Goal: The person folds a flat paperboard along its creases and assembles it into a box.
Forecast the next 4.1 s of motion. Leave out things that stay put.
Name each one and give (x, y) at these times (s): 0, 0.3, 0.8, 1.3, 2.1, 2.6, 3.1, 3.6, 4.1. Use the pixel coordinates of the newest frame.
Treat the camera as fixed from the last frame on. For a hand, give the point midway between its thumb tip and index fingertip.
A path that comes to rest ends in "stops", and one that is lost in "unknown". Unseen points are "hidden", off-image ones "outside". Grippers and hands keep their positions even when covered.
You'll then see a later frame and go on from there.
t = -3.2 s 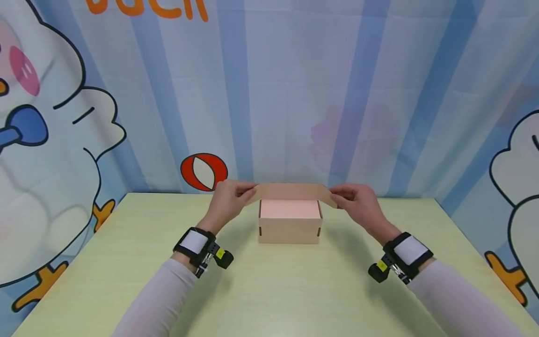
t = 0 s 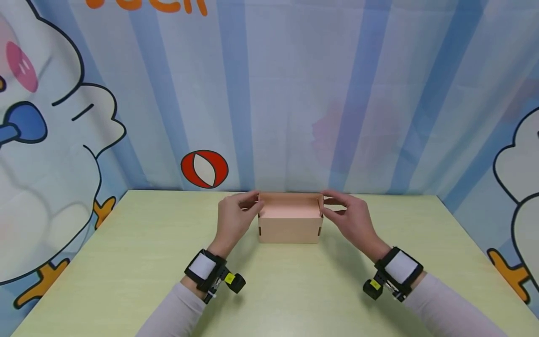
left hand: (263, 195) (263, 197) (263, 201) (264, 202) (265, 206) stops
right hand: (317, 198) (315, 200) (313, 204) (313, 206) (312, 209) stops

